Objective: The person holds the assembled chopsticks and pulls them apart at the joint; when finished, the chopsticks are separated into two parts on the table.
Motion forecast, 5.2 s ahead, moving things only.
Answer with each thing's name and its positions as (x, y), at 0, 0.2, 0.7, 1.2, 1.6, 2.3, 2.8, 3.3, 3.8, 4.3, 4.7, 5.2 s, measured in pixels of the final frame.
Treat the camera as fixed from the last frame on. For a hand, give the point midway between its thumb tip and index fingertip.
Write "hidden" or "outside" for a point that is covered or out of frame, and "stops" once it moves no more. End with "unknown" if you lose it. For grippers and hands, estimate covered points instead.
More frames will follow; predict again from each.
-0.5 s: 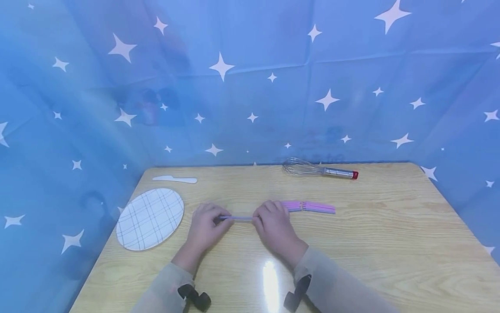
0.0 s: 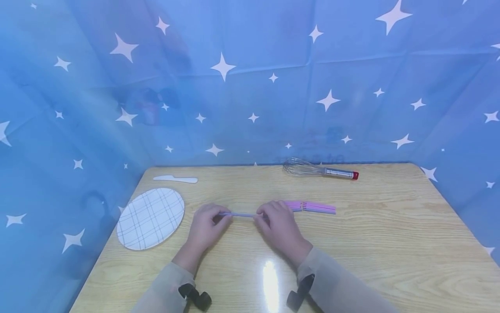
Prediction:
thin blue-purple chopstick: (247, 216) (247, 215) (247, 216) (249, 219) (256, 220) (278, 220) (297, 220) (306, 218) (306, 213) stops
left hand: (237, 215) (238, 215) (237, 214) (238, 217) (243, 219) (263, 220) (280, 222) (291, 217) (290, 211) stops
right hand: (262, 217) (261, 218) (265, 220) (270, 223) (285, 224) (306, 223) (325, 222) (336, 220) (339, 218) (340, 215) stops

